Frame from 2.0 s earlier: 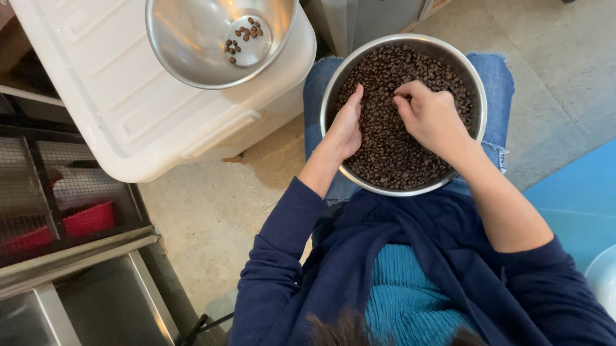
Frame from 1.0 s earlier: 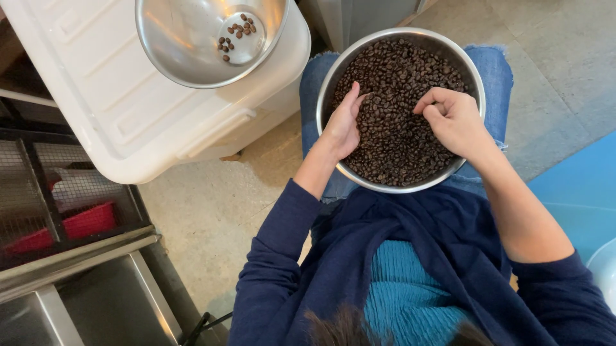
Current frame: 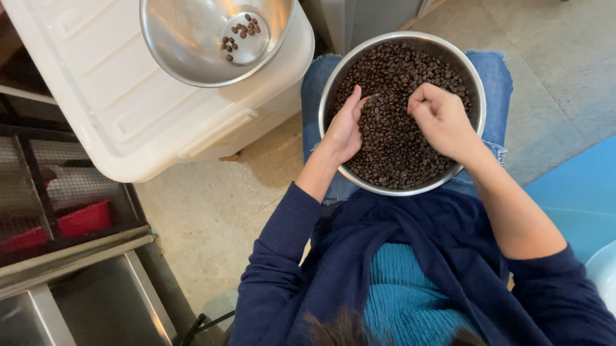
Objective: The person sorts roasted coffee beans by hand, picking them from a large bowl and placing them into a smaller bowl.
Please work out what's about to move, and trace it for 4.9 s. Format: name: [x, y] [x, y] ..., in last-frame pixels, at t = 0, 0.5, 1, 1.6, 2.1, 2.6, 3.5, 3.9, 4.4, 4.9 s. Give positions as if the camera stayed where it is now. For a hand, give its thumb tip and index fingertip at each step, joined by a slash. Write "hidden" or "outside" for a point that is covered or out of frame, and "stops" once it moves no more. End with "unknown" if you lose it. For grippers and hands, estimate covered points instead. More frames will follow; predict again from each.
left hand: [368, 75]/[381, 87] [362, 94]/[378, 98] [361, 98]/[378, 95] [356, 78]/[359, 84] [375, 65]/[367, 82] [382, 61]/[373, 81] [368, 80]/[383, 89] [384, 67]/[378, 85] [381, 78]/[377, 94] [380, 75]/[377, 91]
right hand: [414, 107]/[404, 111] [233, 33]/[230, 38] [397, 22]/[392, 10] [434, 85]/[428, 74] [409, 91]/[418, 76] [412, 99]/[417, 78] [394, 133]/[392, 129] [431, 112]/[423, 119] [417, 119]/[406, 114] [414, 122]/[407, 112]

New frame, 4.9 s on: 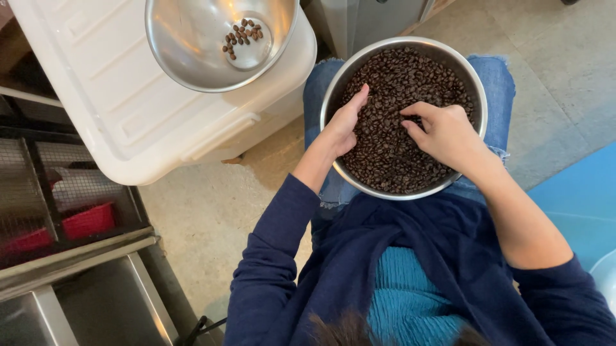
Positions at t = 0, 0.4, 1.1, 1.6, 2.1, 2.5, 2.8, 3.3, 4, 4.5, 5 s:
left hand: [377, 77]/[374, 93] [378, 76]/[375, 92] [380, 78]/[377, 93] [365, 87]/[384, 97] [365, 87]/[393, 99] [381, 79]/[381, 94] [378, 83]/[382, 97] [370, 83]/[393, 94] [374, 104]/[377, 100] [357, 90]/[357, 90] [376, 75]/[372, 89]
right hand: [411, 124]/[404, 114] [400, 121]/[394, 112] [427, 107]/[417, 109] [450, 100]/[438, 106] [425, 113]/[411, 105] [401, 111]/[393, 104] [396, 109]/[392, 101] [407, 99]/[406, 96] [241, 51]/[228, 21] [438, 90]/[429, 79] [420, 103]/[409, 91]

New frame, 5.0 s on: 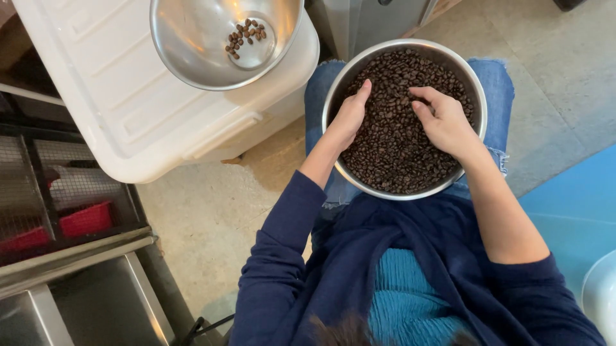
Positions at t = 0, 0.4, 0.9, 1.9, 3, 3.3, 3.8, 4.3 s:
left hand: [378, 75]/[373, 89] [370, 81]/[389, 93] [374, 77]/[397, 91] [366, 82]/[393, 95] [365, 82]/[394, 95] [364, 81]/[394, 95] [362, 83]/[386, 88] [363, 88]/[382, 90]
right hand: [421, 104]/[410, 91] [415, 106]/[405, 89] [396, 113]/[393, 107] [424, 98]/[420, 92] [413, 130]/[405, 118] [426, 120]/[419, 107] [421, 122]/[414, 113] [400, 127]/[394, 121]

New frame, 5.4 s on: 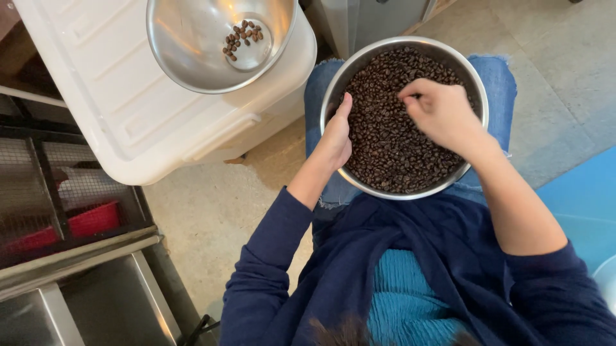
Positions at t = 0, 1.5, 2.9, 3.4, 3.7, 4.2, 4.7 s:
left hand: [355, 79]/[349, 92] [343, 98]/[359, 94] [347, 86]/[349, 96] [349, 80]/[349, 92] [345, 79]/[347, 92] [348, 89]/[353, 94] [342, 100]/[365, 102]

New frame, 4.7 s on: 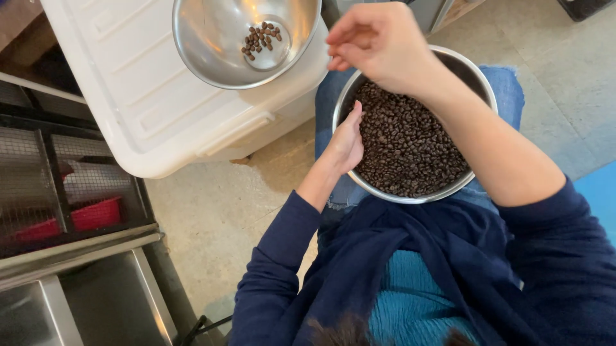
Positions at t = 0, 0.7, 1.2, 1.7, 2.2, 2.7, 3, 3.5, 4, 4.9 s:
handful of roasted coffee beans: hidden hidden hidden hidden hidden [401, 117] [401, 118] [399, 120] [389, 118] [389, 120]
left hand: [358, 102]/[379, 106] [357, 102]/[385, 108] [361, 97]/[385, 101] [365, 97]/[386, 99] [363, 104]/[381, 105] [383, 77]/[374, 90] [389, 70]/[377, 86] [385, 72]/[382, 88] [382, 79]/[394, 89] [381, 83]/[394, 92]
right hand: [340, 50]/[333, 40] [406, 103]/[397, 94] [388, 144]/[387, 138] [299, 79]/[297, 71] [450, 77]/[445, 67] [427, 80]/[433, 83] [419, 81]/[424, 81] [430, 90]/[414, 84] [413, 134]/[405, 118] [417, 121]/[412, 117]

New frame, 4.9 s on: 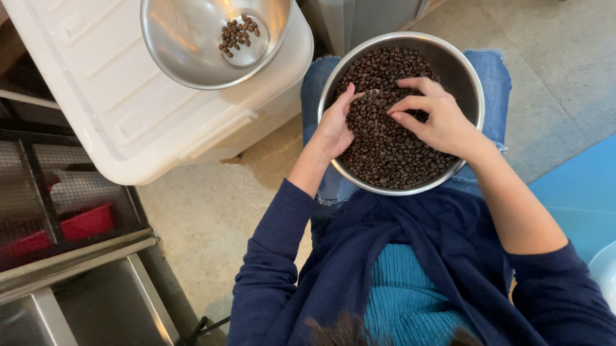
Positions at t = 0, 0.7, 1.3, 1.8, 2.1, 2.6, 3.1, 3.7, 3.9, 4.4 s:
left hand: [358, 78]/[372, 87] [356, 81]/[372, 90] [358, 81]/[373, 86] [354, 84]/[376, 89] [353, 86]/[379, 90] [351, 91]/[374, 91] [351, 97]/[362, 88] [368, 66]/[360, 80] [374, 67]/[367, 82] [367, 73]/[384, 88]
right hand: [396, 115]/[392, 111] [394, 130]/[385, 126] [430, 106]/[415, 113] [400, 142]/[389, 136] [410, 124]/[404, 116] [407, 96]/[399, 88] [439, 74]/[435, 83] [433, 99]/[419, 92] [427, 106]/[416, 99] [428, 109]/[419, 101]

